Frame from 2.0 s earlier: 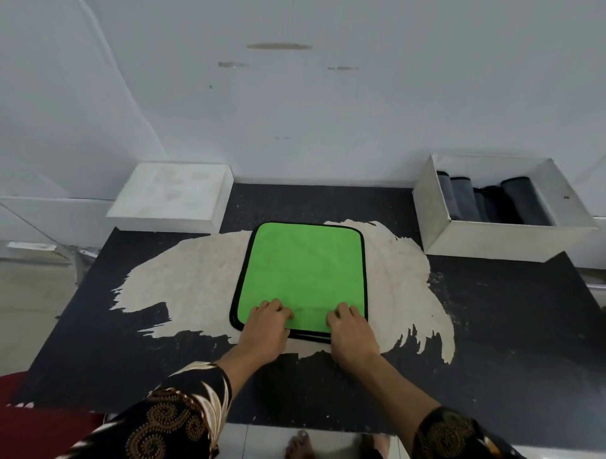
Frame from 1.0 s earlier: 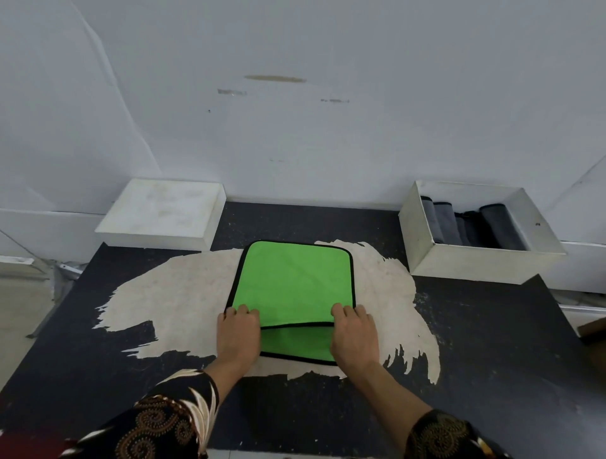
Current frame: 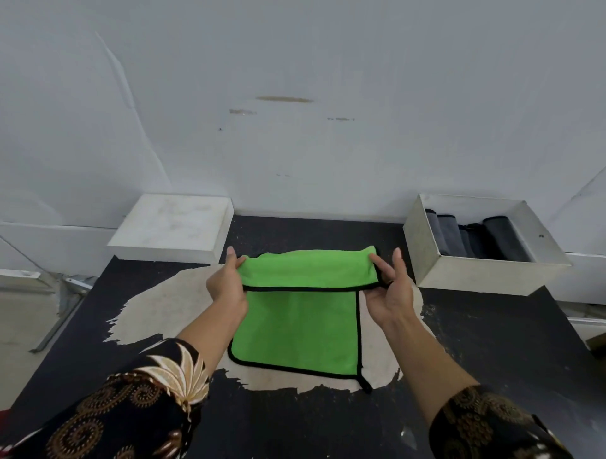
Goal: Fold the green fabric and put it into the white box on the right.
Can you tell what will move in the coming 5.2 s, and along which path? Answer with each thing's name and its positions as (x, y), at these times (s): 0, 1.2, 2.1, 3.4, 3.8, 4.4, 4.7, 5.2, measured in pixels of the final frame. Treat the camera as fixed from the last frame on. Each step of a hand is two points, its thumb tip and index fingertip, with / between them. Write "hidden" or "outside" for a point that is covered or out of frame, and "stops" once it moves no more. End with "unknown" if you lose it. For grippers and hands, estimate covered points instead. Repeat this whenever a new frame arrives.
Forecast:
green and grey cloth with black trim: (309, 270) (375, 297) (443, 353) (462, 356) (465, 358) (479, 371) (481, 351) (459, 341)
left hand: (237, 248)/(248, 262) (311, 280)/(321, 265) (392, 390)/(368, 356) (410, 413)/(417, 411) (411, 411)/(419, 408) (424, 419)/(426, 413) (426, 333)/(428, 340) (401, 325)/(397, 328)
right hand: (387, 252)/(370, 260) (450, 324)/(433, 294) (515, 406)/(505, 381) (508, 425)/(516, 419) (559, 443)/(545, 436) (574, 427)/(552, 414) (553, 353)/(555, 349) (525, 328)/(523, 324)

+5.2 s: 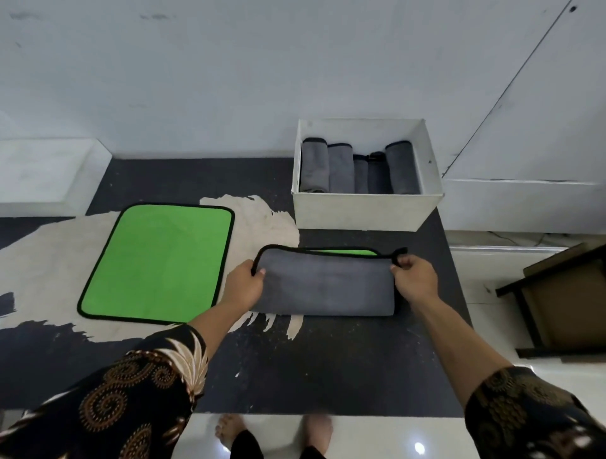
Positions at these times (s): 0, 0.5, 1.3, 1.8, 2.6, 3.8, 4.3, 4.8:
green and grey cloth with black trim: (325, 282) (320, 275) (326, 301) (321, 309) (325, 310) (306, 299) (292, 306) (290, 309)
left hand: (260, 269)/(260, 273) (252, 267)/(250, 273) (257, 307)/(251, 319) (259, 318)/(244, 299) (300, 330)/(281, 291) (321, 281)/(322, 281) (277, 308)/(267, 294) (257, 311)/(251, 289)
right hand: (394, 266)/(397, 261) (381, 254)/(387, 241) (397, 310)/(401, 319) (375, 320)/(388, 302) (351, 318)/(369, 288) (314, 325)/(320, 303) (319, 332)/(320, 314) (302, 346)/(317, 323)

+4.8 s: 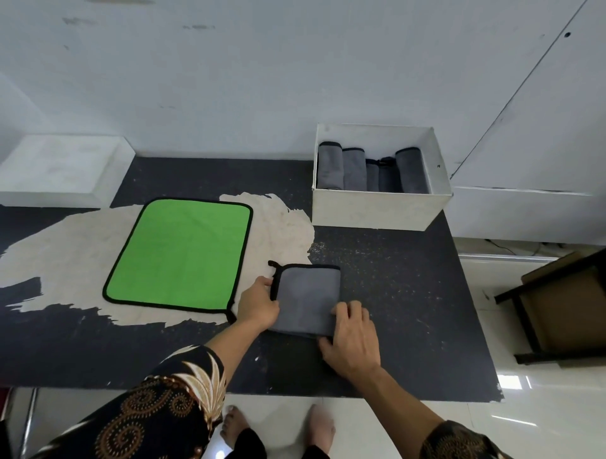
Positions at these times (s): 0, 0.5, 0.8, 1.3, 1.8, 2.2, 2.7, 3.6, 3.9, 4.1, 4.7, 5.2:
green and grey cloth with black trim: (307, 299) (308, 299) (307, 302) (324, 301) (341, 311) (342, 313) (332, 311) (323, 315) (319, 313) (319, 314) (305, 264) (317, 211)
left hand: (275, 300)/(269, 281) (305, 314)/(289, 279) (275, 298)/(264, 284) (289, 294)/(283, 287) (367, 275)/(341, 278) (348, 282)/(340, 286) (315, 284)/(317, 286) (301, 294)/(301, 292) (295, 298)/(286, 291) (306, 302)/(295, 301) (289, 246)/(287, 256) (316, 199)/(302, 197)
right hand: (319, 333)/(334, 312) (311, 318)/(321, 285) (329, 304)/(349, 287) (347, 302)/(355, 298) (364, 308)/(370, 299) (355, 325)/(369, 310) (356, 342)/(356, 322) (337, 357)/(329, 343) (328, 331)/(334, 339) (326, 320)/(338, 300) (295, 261)/(306, 257) (314, 207)/(325, 203)

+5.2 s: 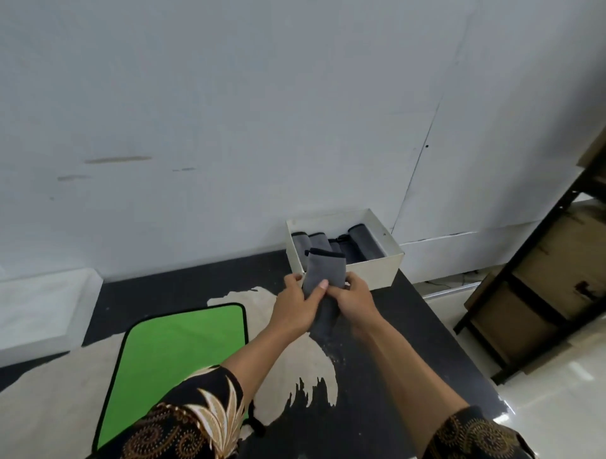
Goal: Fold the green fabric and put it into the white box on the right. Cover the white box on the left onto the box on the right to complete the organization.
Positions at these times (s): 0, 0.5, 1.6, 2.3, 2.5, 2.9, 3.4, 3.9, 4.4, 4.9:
green and grey cloth with black trim: (324, 289) (341, 235) (347, 251) (346, 248) stops
green and grey cloth with black trim: (173, 366) (173, 366) (173, 366) (173, 366) (173, 366) (173, 366) (192, 369) (194, 367) (194, 355) (231, 335)
left hand: (324, 279)/(307, 281) (332, 225)/(329, 235) (347, 253)/(338, 247) (344, 252)/(344, 254) (334, 252)/(327, 246) (287, 272)/(278, 250) (110, 457)/(103, 450) (108, 429)/(100, 425) (109, 396)/(120, 389) (136, 386)/(144, 364)
right hand: (323, 286)/(329, 281) (339, 232)/(344, 226) (358, 244)/(357, 234) (350, 257)/(345, 242) (353, 252)/(348, 240) (305, 261)/(307, 246) (236, 397)/(253, 381) (246, 400)/(246, 402) (248, 368)/(236, 359) (287, 356)/(279, 342)

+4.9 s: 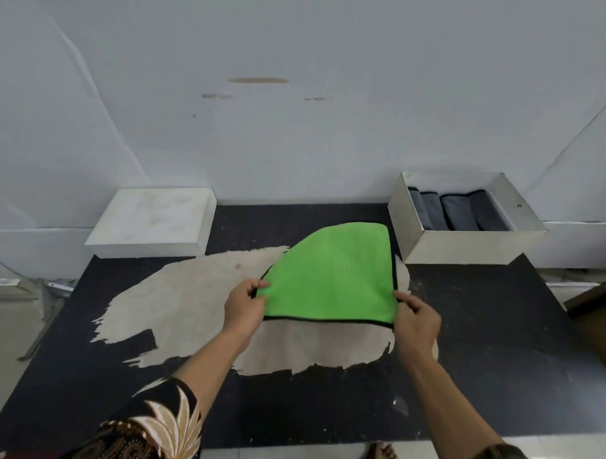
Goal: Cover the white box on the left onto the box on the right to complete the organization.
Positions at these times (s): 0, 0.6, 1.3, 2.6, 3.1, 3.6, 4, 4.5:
green and grey cloth with black trim: (331, 277) (324, 317) (323, 315) (325, 302) (323, 302) (322, 303) (322, 303) (335, 311)
left hand: (260, 300)/(268, 284) (283, 385)/(288, 356) (254, 377)/(266, 373) (269, 275)/(267, 274) (269, 278)/(258, 266) (314, 313)/(299, 285) (274, 309)/(253, 300) (284, 312)/(272, 306)
right hand: (401, 311)/(393, 295) (357, 389)/(364, 370) (393, 388)/(383, 382) (379, 270)/(381, 269) (383, 269)/(390, 258) (351, 307)/(358, 283) (372, 299)/(392, 296) (392, 306)/(392, 301)

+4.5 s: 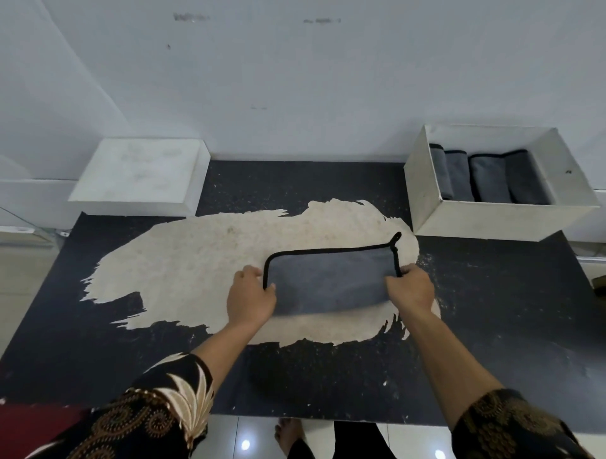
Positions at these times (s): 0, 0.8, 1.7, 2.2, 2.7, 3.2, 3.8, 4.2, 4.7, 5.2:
green and grey cloth with black trim: (331, 281) (303, 278) (297, 282) (296, 284) (302, 281) (296, 279) (284, 281) (281, 283) (278, 283) (340, 238)
left hand: (272, 283)/(260, 275) (288, 265)/(289, 259) (272, 289)/(256, 270) (297, 298)/(277, 264) (301, 271)/(291, 264) (314, 257)/(299, 271) (270, 259)/(270, 263) (268, 260)/(263, 274) (263, 286)/(266, 287) (329, 217)/(324, 236)
right hand: (393, 282)/(394, 277) (333, 307)/(340, 283) (319, 294)/(336, 280) (302, 292)/(315, 262) (324, 291)/(333, 294) (309, 291)/(320, 284) (309, 309)/(306, 298) (287, 318)/(294, 304) (279, 286)/(296, 274) (329, 248)/(333, 234)

